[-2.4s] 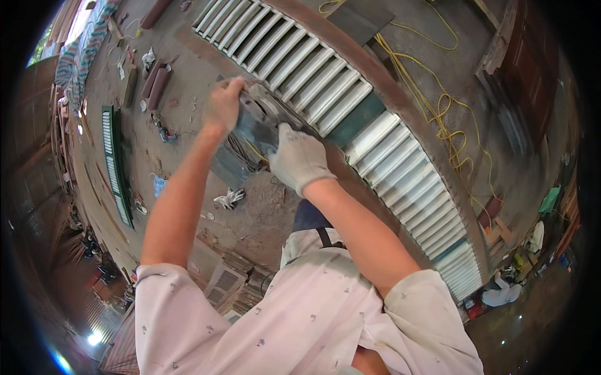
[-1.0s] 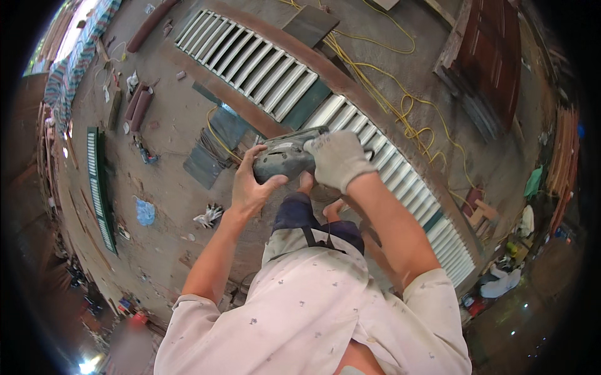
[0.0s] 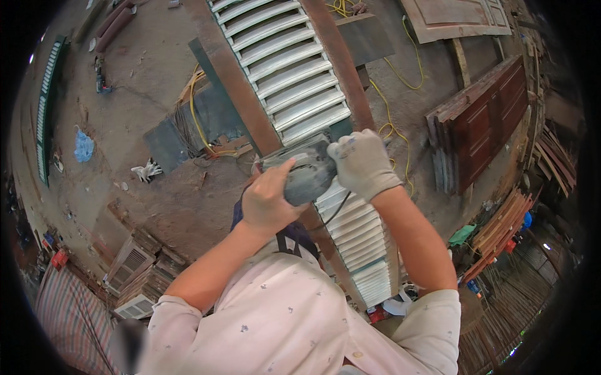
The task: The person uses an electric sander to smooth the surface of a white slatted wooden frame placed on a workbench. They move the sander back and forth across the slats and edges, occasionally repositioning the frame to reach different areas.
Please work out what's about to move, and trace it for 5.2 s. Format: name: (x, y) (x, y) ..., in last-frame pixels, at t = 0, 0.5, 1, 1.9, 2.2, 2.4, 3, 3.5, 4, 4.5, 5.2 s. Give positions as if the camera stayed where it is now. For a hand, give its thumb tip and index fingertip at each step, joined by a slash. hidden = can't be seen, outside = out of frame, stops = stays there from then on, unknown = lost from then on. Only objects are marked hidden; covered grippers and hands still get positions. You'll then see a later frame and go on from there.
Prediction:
gray electric sander: (308, 171) (335, 162) (376, 157) (346, 160) (375, 140) (355, 152) (414, 165) (384, 122) (395, 155) (390, 145) (400, 222)
left hand: (306, 196)/(294, 159) (331, 190)/(322, 147) (372, 184)/(361, 142) (346, 190)/(334, 146) (375, 166)/(365, 124) (355, 180)/(344, 137) (441, 150)/(417, 144) (397, 97)/(394, 88) (397, 128)/(399, 119) (389, 122)/(395, 115) (412, 210)/(405, 201)
right hand: (340, 160)/(339, 159) (367, 149)/(365, 147) (402, 150)/(398, 144) (380, 144)/(376, 141) (403, 128)/(396, 123) (384, 136)/(379, 133) (417, 174)/(424, 171) (390, 144)/(402, 130) (384, 170)/(411, 139) (379, 163)/(403, 138) (390, 232)/(409, 212)

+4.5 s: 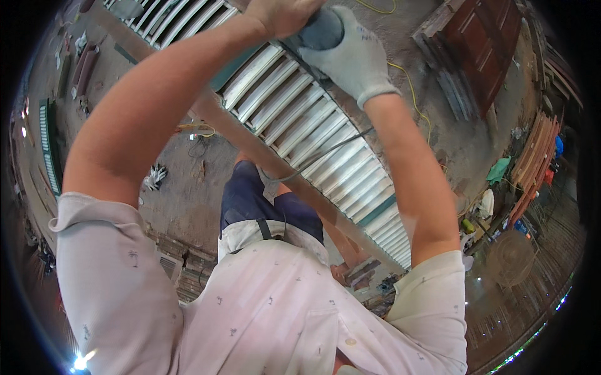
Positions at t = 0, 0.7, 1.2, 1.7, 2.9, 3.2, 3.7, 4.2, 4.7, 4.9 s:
gray electric sander: (316, 31) (393, 137) (368, 96) outside (299, 27) (318, 40) (302, 24) (384, 120) (303, 24) (308, 28)
left hand: (307, 10)/outside (401, 113)/(389, 106) (206, 81)/(168, 82) (217, 88)/(185, 87) (219, 90)/(185, 89) (216, 88)/(182, 86) (216, 86)/(181, 85) (215, 87)/(181, 85) (213, 86)/(179, 85) (266, 59)/(219, 23)
right hand: (301, 51)/(327, 16) (379, 151)/(402, 120) (368, 113)/(378, 83) (272, 8)/outside (313, 41)/outside (328, 60)/(338, 20) (306, 43)/(329, 9) (386, 142)/(404, 110) (309, 47)/(331, 15) (310, 53)/(334, 22)

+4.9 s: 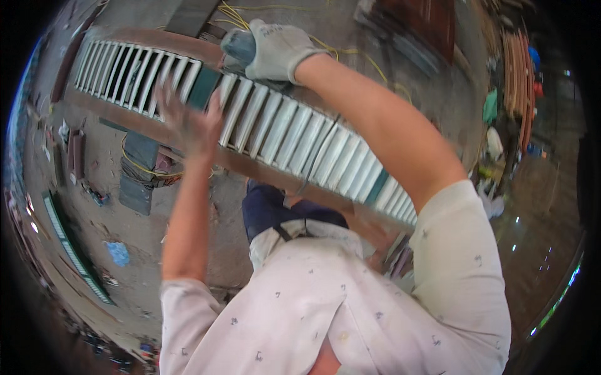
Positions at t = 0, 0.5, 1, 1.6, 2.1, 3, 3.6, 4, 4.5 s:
gray electric sander: (241, 51) (312, 84) (390, 138) (423, 165) (392, 142) (260, 58) (298, 67) (383, 126) (392, 136)
left hand: (219, 89)/(171, 75) (301, 95)/(325, 74) (383, 144)/(397, 120) (419, 174)/(431, 150) (380, 149)/(395, 122) (247, 73)/(260, 37) (286, 77)/(293, 46) (376, 138)/(377, 109) (383, 145)/(390, 121)
right hand: (251, 69)/(261, 36) (335, 103)/(334, 95) (399, 152)/(398, 143) (427, 177)/(427, 171) (398, 151)/(398, 142) (283, 73)/(285, 67) (317, 84)/(317, 73) (385, 139)/(388, 131) (384, 144)/(391, 133)

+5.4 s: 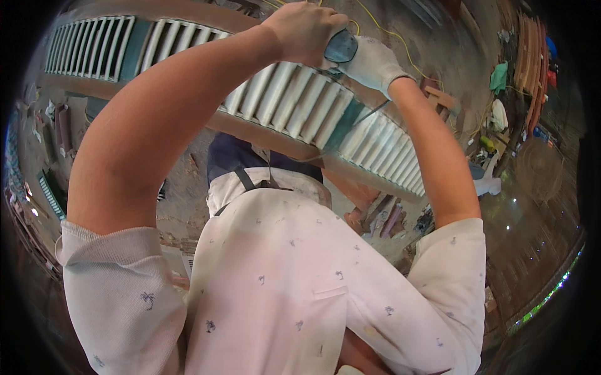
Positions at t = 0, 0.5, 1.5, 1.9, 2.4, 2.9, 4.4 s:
gray electric sander: (340, 50) (377, 80) (241, 29) (196, 17) (207, 19) (245, 33) (329, 47)
left hand: (321, 56)/(337, 24) (368, 89)/(377, 59) (220, 16)/outside (182, 5)/outside (188, 4)/outside (241, 20)/outside (321, 61)/(317, 25)
right hand: (338, 60)/(346, 54) (376, 89)/(378, 80) (237, 6)/outside unknown

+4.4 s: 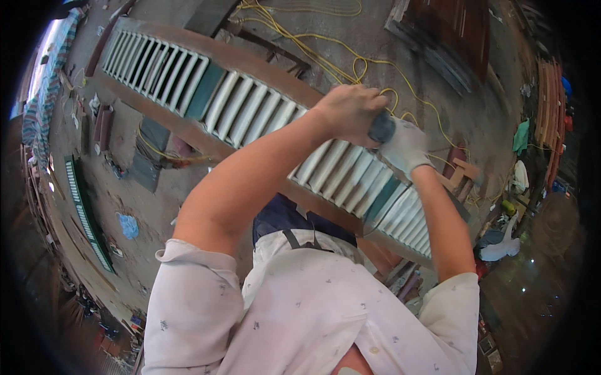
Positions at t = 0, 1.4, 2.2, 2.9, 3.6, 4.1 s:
gray electric sander: (380, 128) (444, 190) (426, 171) (466, 218) (440, 189) (411, 153)
left hand: (374, 142)/(374, 108) (442, 205)/(450, 184) (420, 185)/(436, 164) (464, 220)/(473, 212) (436, 204)/(449, 185) (404, 165)/(422, 146)
right hand: (378, 142)/(387, 129) (447, 200)/(447, 194) (430, 181)/(431, 176) (467, 224)/(467, 218) (446, 194)/(446, 191) (419, 165)/(420, 161)

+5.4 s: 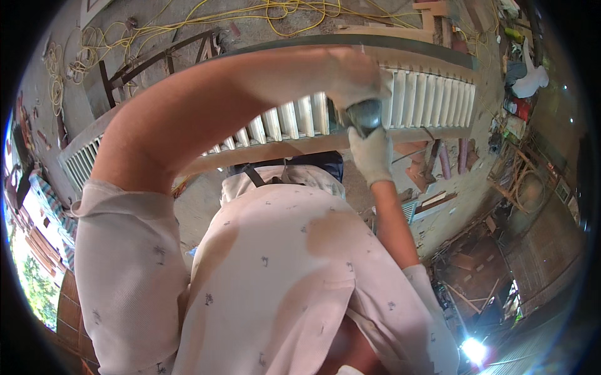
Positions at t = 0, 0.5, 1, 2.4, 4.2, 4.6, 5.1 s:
gray electric sander: (362, 112) (361, 112) (367, 99) (363, 103) (360, 134) (360, 108) (382, 97)
left hand: (337, 104)/(373, 97) (383, 118)/(379, 86) (379, 63)/(365, 66) (387, 108)/(373, 83) (387, 148)/(377, 122) (386, 122)/(372, 95) (408, 109)/(391, 85)
right hand: (350, 129)/(363, 126) (348, 128)/(371, 116) (341, 109)/(366, 85) (361, 123)/(379, 103) (354, 146)/(380, 130) (353, 134)/(375, 119) (375, 130)/(400, 110)

